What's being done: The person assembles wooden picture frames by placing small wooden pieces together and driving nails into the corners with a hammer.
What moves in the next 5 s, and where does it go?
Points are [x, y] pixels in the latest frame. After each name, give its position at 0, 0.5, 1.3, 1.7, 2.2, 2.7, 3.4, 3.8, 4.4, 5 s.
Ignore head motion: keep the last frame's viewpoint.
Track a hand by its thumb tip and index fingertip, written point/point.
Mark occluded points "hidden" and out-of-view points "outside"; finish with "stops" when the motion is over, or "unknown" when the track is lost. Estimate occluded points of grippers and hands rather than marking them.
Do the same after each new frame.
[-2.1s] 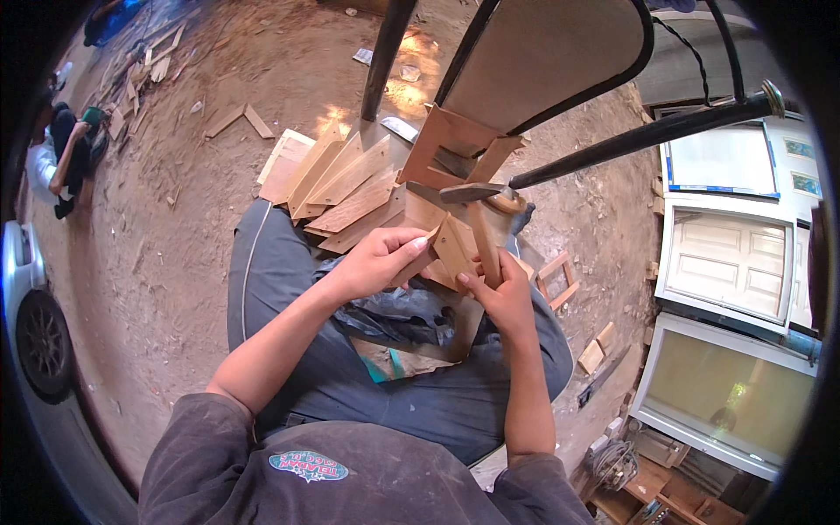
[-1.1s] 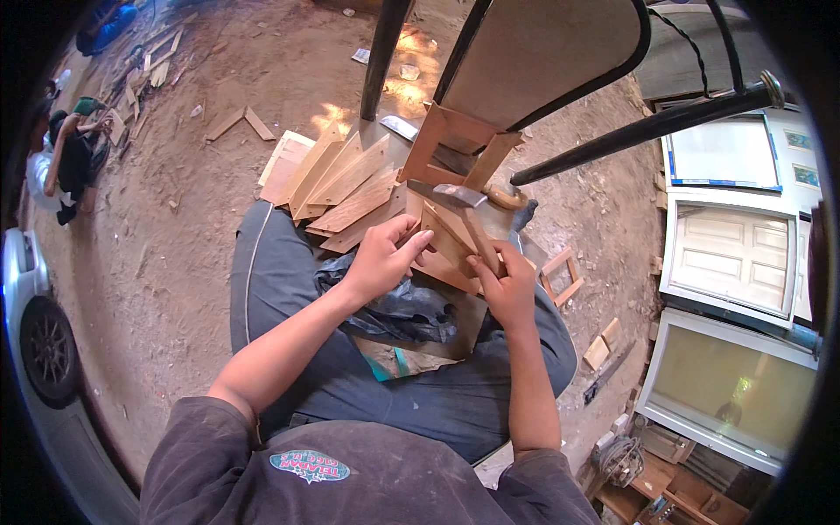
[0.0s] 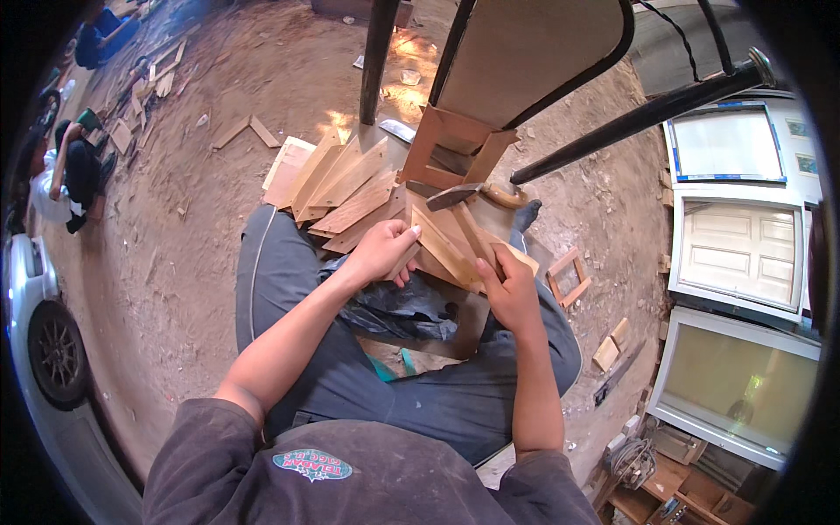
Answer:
wooden-handled hammer: [472, 232] [483, 227] [523, 241] [492, 270] [509, 257] [506, 264] [507, 265] [509, 271] [506, 270] [499, 269]
L-shaped wooden frame corner: [434, 245] [442, 245] [442, 215] [442, 210] stops
left hand: [420, 229]/[417, 243] [425, 232]/[420, 238] [442, 268]/[453, 223] [440, 263]/[459, 225] [451, 258]/[468, 225] stops
right hand: [478, 261]/[482, 253] [489, 256]/[491, 247] [529, 264]/[537, 256] [503, 282]/[513, 274] [514, 279]/[523, 272] [517, 285]/[530, 283] [515, 287]/[529, 283] [520, 292]/[528, 282] [523, 283]/[528, 271] [514, 286]/[522, 275]

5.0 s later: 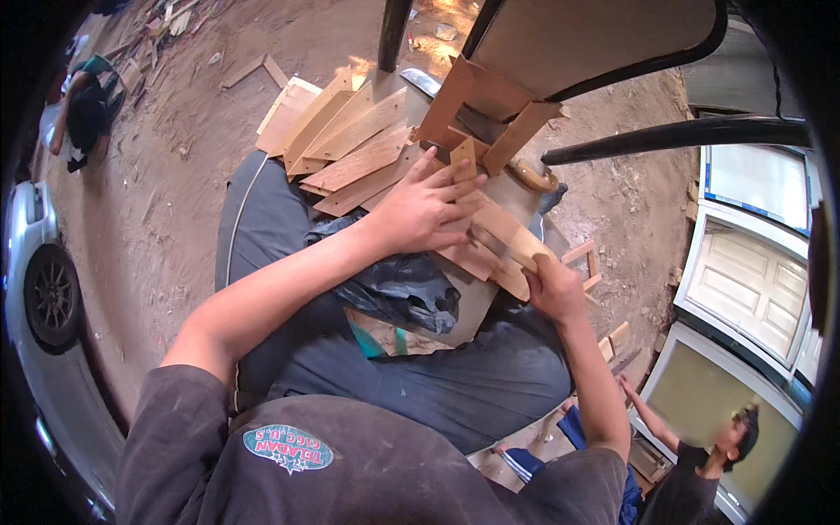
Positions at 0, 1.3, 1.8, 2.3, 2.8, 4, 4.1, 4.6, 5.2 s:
wooden-handled hammer: [512, 255] [518, 252] [532, 262] [601, 270] [600, 266] [493, 208] [492, 207] [502, 204] [507, 225]
L-shaped wooden frame corner: [463, 176] [463, 177] [464, 175] [464, 175] [476, 180] [457, 206] [457, 207] [460, 210] [463, 217]
left hand: [460, 239]/[483, 204] [459, 237]/[481, 204] [459, 236]/[482, 203] [457, 237]/[479, 205] [485, 168]/[496, 154] [419, 219]/[425, 183] [415, 228]/[423, 195] [444, 262]/[461, 211] [445, 264]/[461, 215]
right hand: [525, 276]/[535, 266] [528, 273]/[539, 268] [531, 273]/[544, 276] [586, 300]/[590, 298] [579, 299]/[584, 312] [476, 249]/[509, 229] [477, 249]/[508, 226] [500, 233]/[518, 229] [506, 246]/[519, 240]

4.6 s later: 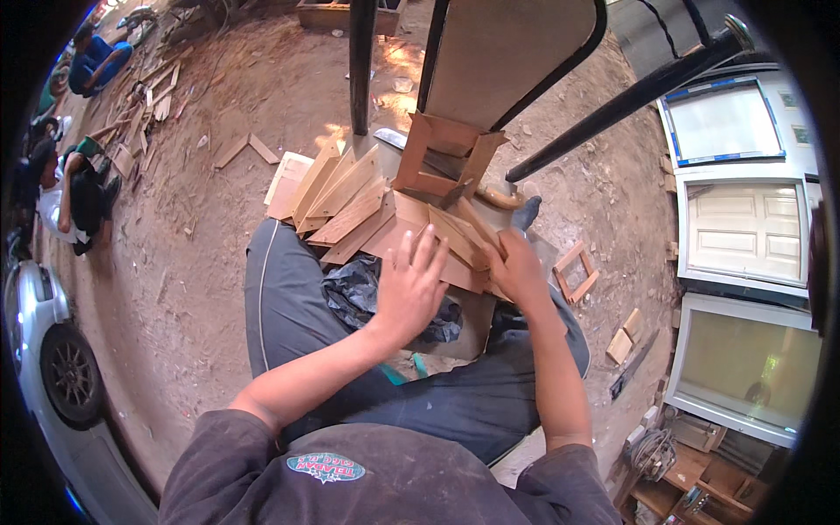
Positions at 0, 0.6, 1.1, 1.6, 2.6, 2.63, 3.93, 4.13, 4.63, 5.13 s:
wooden-handled hammer: [480, 226] [489, 242] [481, 238] [534, 213] [513, 292] [516, 291] [522, 301] [504, 291] [481, 283] [487, 284]
mitred wooden slat: [349, 213] [349, 213] [349, 213] [349, 213] [365, 200] [365, 198] [510, 283] [492, 278] [469, 266] [467, 262]
left hand: [443, 287]/[447, 239] [445, 290]/[449, 244] [440, 282]/[449, 244] [445, 281]/[447, 240] [356, 223]/[345, 204] [356, 222]/[345, 204] [448, 250]/[462, 215] [442, 243]/[450, 213] [444, 234]/[445, 207] [442, 233]/[444, 207]
right hand: [485, 251]/[500, 244] [493, 260]/[502, 252] [491, 260]/[501, 256] [526, 248]/[529, 248] [515, 275]/[507, 273] [516, 275]/[508, 273] [517, 282]/[519, 276] [493, 280]/[495, 275] [469, 268]/[473, 268] [466, 264]/[484, 267]

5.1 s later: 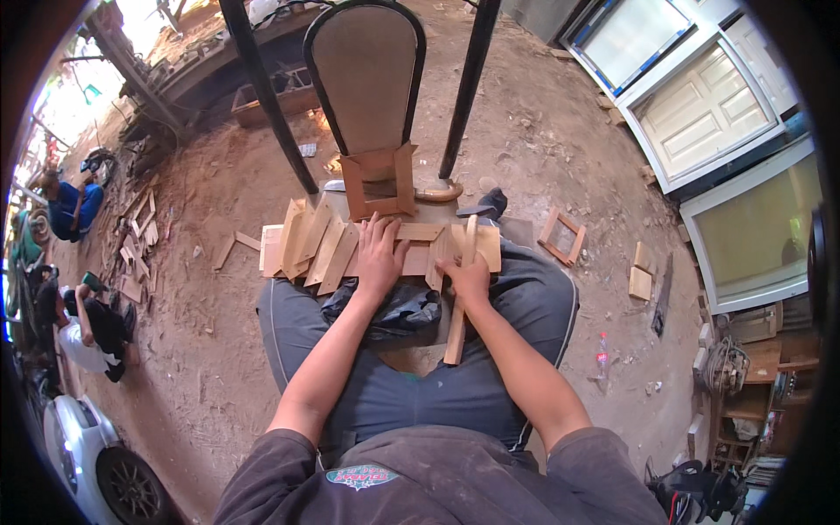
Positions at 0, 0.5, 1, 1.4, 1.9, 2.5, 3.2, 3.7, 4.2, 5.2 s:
left hand: [406, 243]/[398, 221] [414, 243]/[404, 222] [410, 241]/[401, 220] [412, 241]/[402, 219] [426, 252]/[421, 222] [431, 256]/[430, 230] [401, 275]/[373, 250] [393, 278]/[375, 254] [393, 276]/[373, 259] [392, 295]/[383, 283]
right hand: [439, 261]/[458, 259] [426, 272]/[462, 261] [427, 274]/[462, 263] [428, 275]/[461, 263] [429, 270]/[461, 264] [437, 267]/[461, 262] [428, 270]/[462, 262] [427, 274]/[463, 262] [437, 263]/[462, 261] [441, 271]/[461, 267]

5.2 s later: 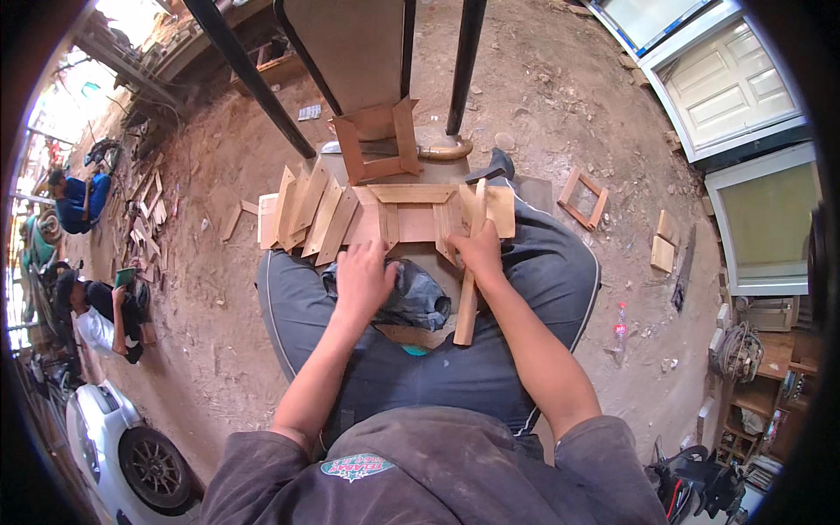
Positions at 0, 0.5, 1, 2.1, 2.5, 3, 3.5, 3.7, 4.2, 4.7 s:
black plastic bag: [404, 295] [406, 315] [398, 310] stops
left hand: [394, 264]/[384, 251] [388, 281]/[374, 278] [387, 253]/[374, 259] [390, 257]/[376, 264] stops

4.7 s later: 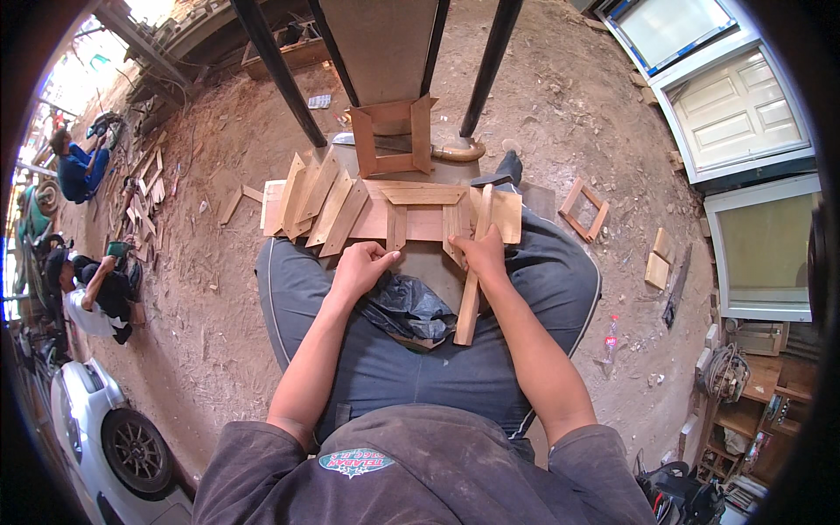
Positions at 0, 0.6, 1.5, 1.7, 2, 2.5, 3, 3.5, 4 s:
wooden-handled hammer: [480, 245] [480, 246] [497, 234] [500, 238] [504, 234] [499, 240] [506, 241] [509, 238] [503, 267]
black plastic bag: [403, 308] [403, 308] [403, 308] [403, 308] [385, 295] [386, 296] [388, 276] [405, 285] [407, 285]
left hand: [397, 254]/[382, 260] [398, 254]/[383, 260] [348, 235]/[345, 240] [368, 260]/[368, 252] [453, 337]/[456, 319] [400, 330]/[394, 320] [417, 316]/[412, 290] [460, 327]/[465, 309] [412, 302]/[410, 292]
right hand: [451, 238]/[474, 233] [450, 238]/[474, 233] [486, 205]/[490, 213] [493, 208]/[496, 217] [495, 203]/[498, 212] [493, 206]/[491, 216] [499, 206]/[500, 214] [504, 204]/[505, 210] [466, 259]/[487, 249]

